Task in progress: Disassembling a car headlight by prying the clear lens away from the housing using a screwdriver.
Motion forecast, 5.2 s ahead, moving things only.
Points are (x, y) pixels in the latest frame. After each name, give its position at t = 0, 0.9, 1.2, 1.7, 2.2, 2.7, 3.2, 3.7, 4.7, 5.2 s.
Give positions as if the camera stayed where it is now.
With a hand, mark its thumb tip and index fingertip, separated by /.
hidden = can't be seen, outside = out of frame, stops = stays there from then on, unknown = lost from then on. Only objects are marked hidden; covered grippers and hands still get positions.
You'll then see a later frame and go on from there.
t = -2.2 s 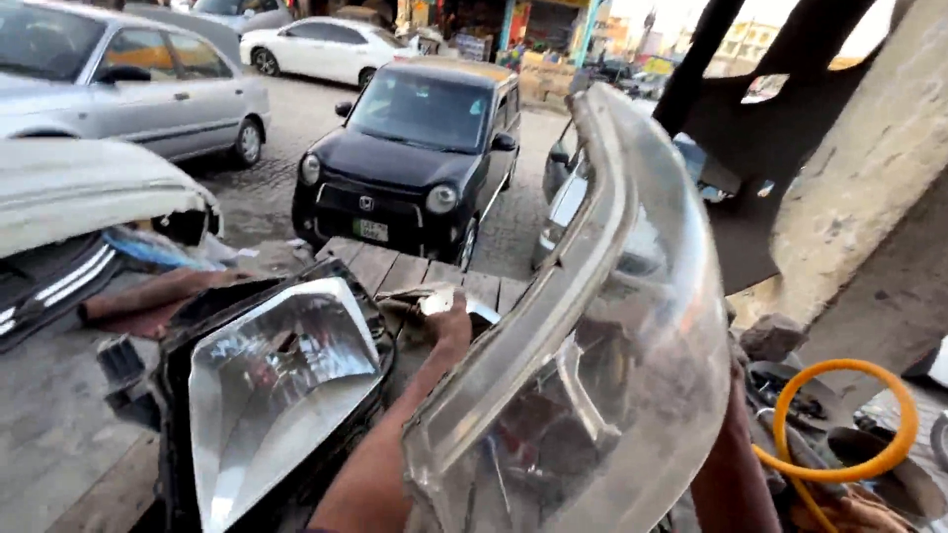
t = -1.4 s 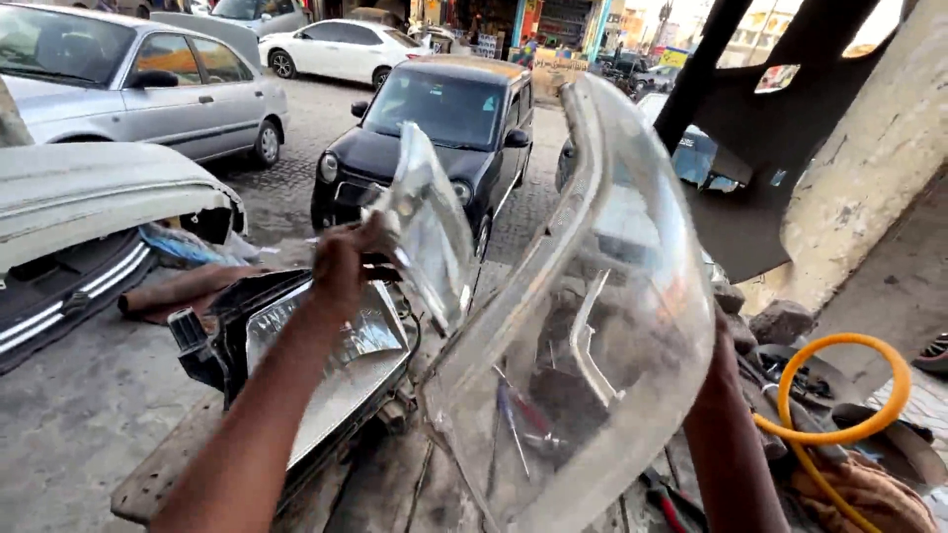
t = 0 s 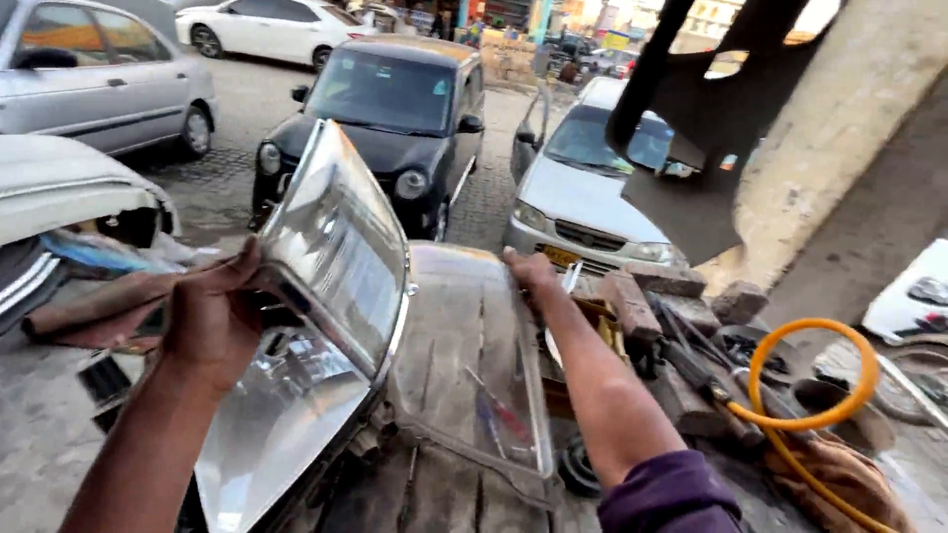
large clear headlight lens cover: (467, 355) (500, 431) stops
chrome indicator reflector: (333, 249) (478, 341) (467, 354) (446, 345) (442, 360) (434, 367) (460, 340) (450, 359) (369, 392) (373, 401)
small clear indicator lens: (348, 249) (488, 345) (472, 361) (450, 351) (445, 366) (439, 373) (464, 347) (453, 370) hidden hidden
left hand: (260, 240)/(279, 264) (413, 288)/(419, 303) (412, 330)/(422, 302) (369, 341)/(397, 313) (348, 328)/(385, 309) (363, 368)/(399, 320) (429, 314)/(393, 284) (509, 274)/(477, 265) (271, 310)/(351, 285) (346, 328)/(408, 313)
right hand: (507, 246)/(520, 266) (554, 235)/(535, 290) (536, 269)/(510, 292) (510, 281)/(481, 289) (505, 291)/(490, 298) (493, 295)/(493, 274) (511, 288)/(512, 273) (499, 305)/(495, 278) (371, 502)/(379, 342) (361, 461)/(372, 361)

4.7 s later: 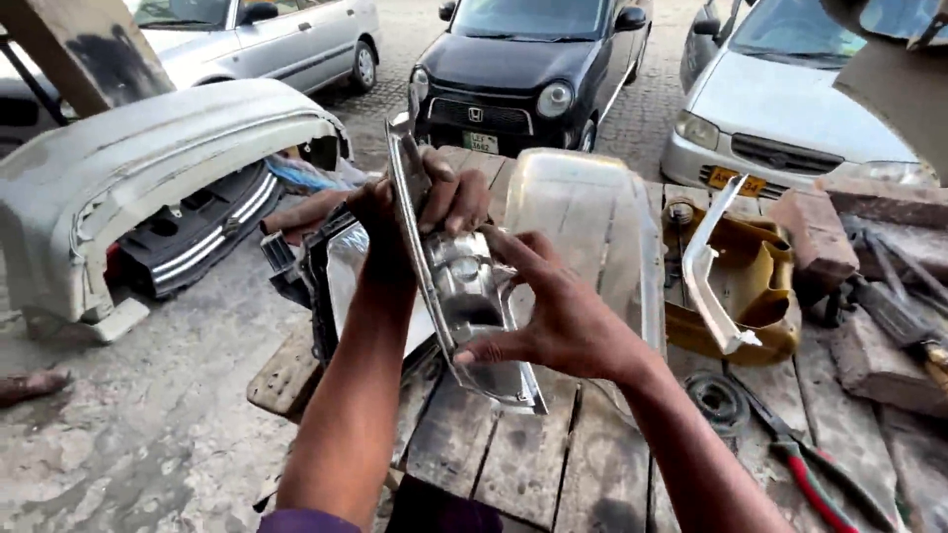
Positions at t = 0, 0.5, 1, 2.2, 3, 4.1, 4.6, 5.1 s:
chrome indicator reflector: (467, 281) (467, 287) (464, 284) (478, 294) (466, 293) (450, 287) (445, 289) (445, 281)
left hand: (381, 194)/(451, 172) (436, 208)/(502, 199) (432, 179)/(481, 165) (430, 174)/(484, 182) (395, 187)/(453, 181) (255, 192)/(340, 181) (282, 223)/(350, 206) (226, 201)/(308, 177)
right hand: (462, 378)/(484, 237) (456, 342)/(475, 254) (457, 325)/(492, 247) (519, 251)/(512, 243) (553, 291)/(531, 269) (533, 245)/(536, 232) (530, 251)/(539, 238) (533, 244)/(537, 197)

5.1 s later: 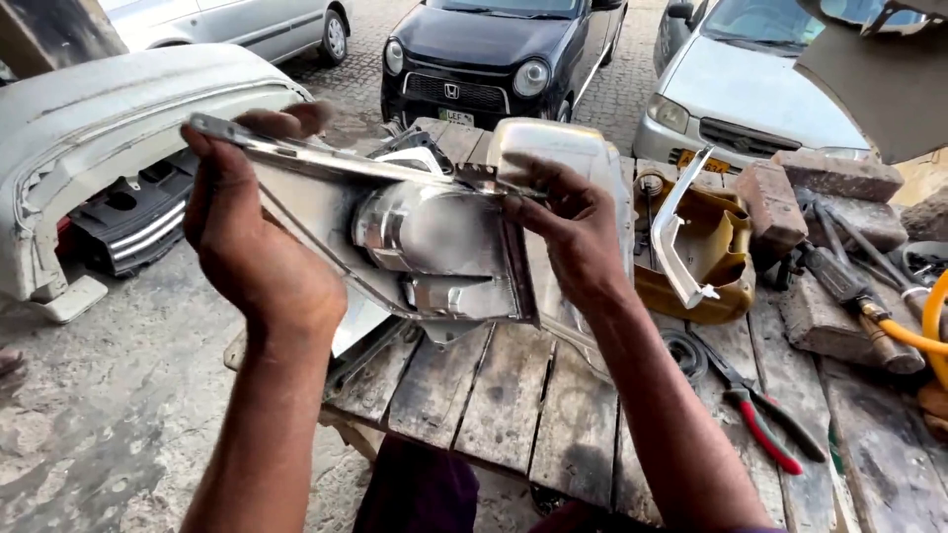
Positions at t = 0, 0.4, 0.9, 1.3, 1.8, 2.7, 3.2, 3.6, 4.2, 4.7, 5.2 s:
chrome indicator reflector: (422, 234) (374, 188) (365, 180) (386, 165) (392, 175) (407, 219) (435, 239) (454, 240) (496, 240) (456, 252) (431, 261)
small clear indicator lens: hidden hidden hidden hidden hidden hidden hidden (455, 248) (502, 247) (461, 260) (458, 266)
left hand: (205, 137)/(287, 120) (54, 97)/(169, 80) (39, 85)/(161, 65) (62, 43)/(185, 30) (139, 2)/(239, 3) (244, 38)/(316, 73) (363, 48)/(384, 107) (445, 91)/(453, 157) (456, 152)/(496, 158) (440, 168)/(439, 195) (448, 208)/(451, 203)
right hand: (507, 204)/(511, 159) (514, 262)/(494, 194) (498, 258)/(495, 176) (501, 257)/(501, 172) (498, 262)/(486, 185) (489, 223)/(488, 196) (396, 339)/(445, 182) (488, 284)/(472, 186) (551, 205)/(533, 167) (474, 172)/(477, 196) (426, 294)/(464, 188)

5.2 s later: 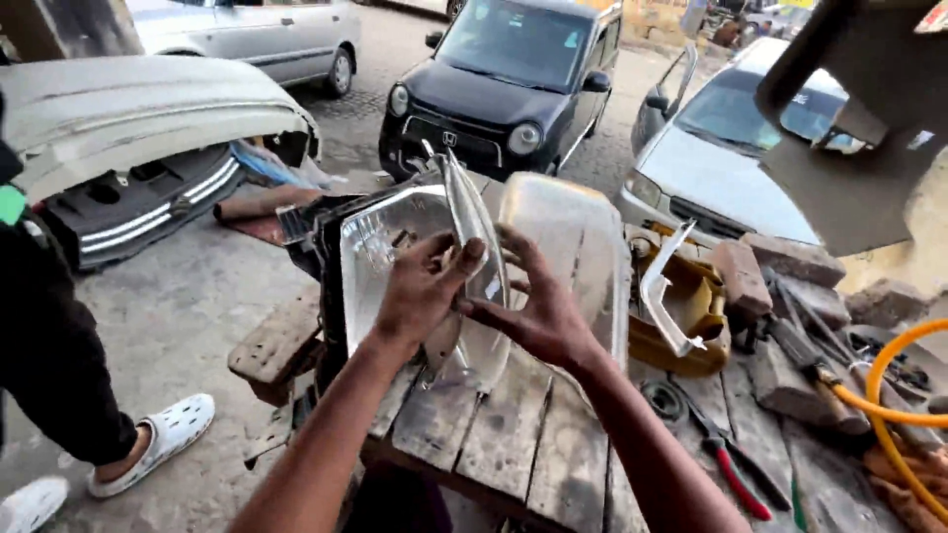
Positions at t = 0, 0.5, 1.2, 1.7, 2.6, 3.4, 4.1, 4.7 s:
chrome indicator reflector: (462, 281) (491, 282) (477, 298) (487, 280) (493, 283) (492, 285) (501, 298) (488, 249)
small clear indicator lens: (486, 289) (515, 292) (516, 322) (555, 322) (679, 273) (628, 279) (689, 282) (689, 282)
left hand: (486, 238)/(482, 234) (507, 250)/(519, 254) (500, 240)/(509, 242) (487, 237)/(496, 259) (488, 246)/(499, 247) (489, 238)/(496, 265) (493, 165)/(511, 208) (412, 205)/(411, 200)
right hand: (459, 309)/(498, 223) (515, 201)/(519, 167) (495, 211)/(507, 200) (610, 193)/(606, 204) (750, 275)/(746, 282) (630, 239)/(633, 223) (556, 273)/(538, 271) (538, 194)/(517, 207)

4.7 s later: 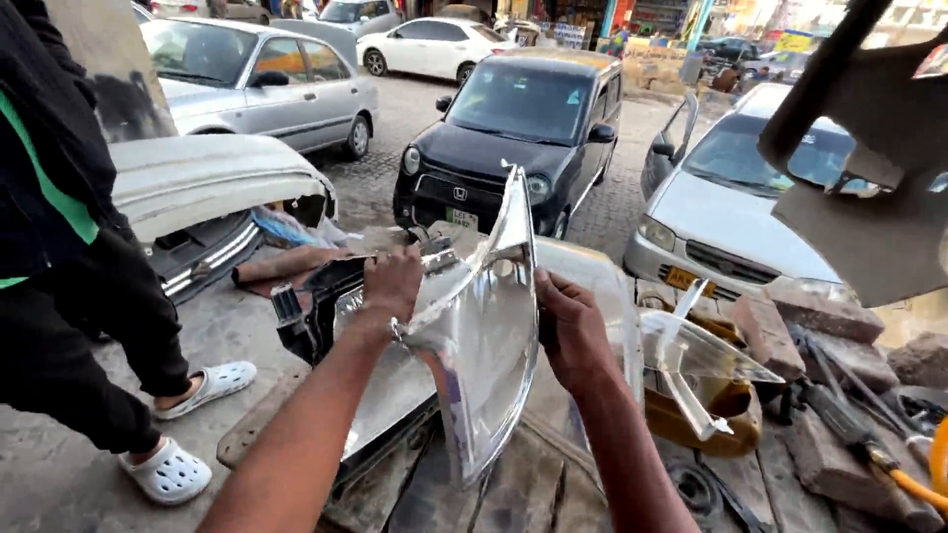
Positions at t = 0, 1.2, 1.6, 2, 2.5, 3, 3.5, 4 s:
chrome indicator reflector: (486, 326) (492, 301) (494, 299) (487, 277) (544, 232) (574, 230) (525, 230) (471, 244)
black headlight housing with reflector: (388, 355) (407, 355) (407, 355) (407, 355) (407, 355) (397, 352) (384, 379) (395, 379)
left hand: (413, 273)/(413, 267) (412, 288)/(418, 287) (414, 293)/(417, 292) (414, 270)/(412, 274) (475, 224)/(476, 230) (417, 285)/(379, 274) (398, 311)/(351, 317) (397, 318)/(364, 311)
right hand: (536, 267)/(514, 280) (556, 263)/(544, 281) (558, 264)/(545, 276) (543, 268)/(531, 271) (576, 276)/(576, 261) (608, 273)/(609, 258) (567, 253)/(566, 247) (493, 245)/(498, 232)

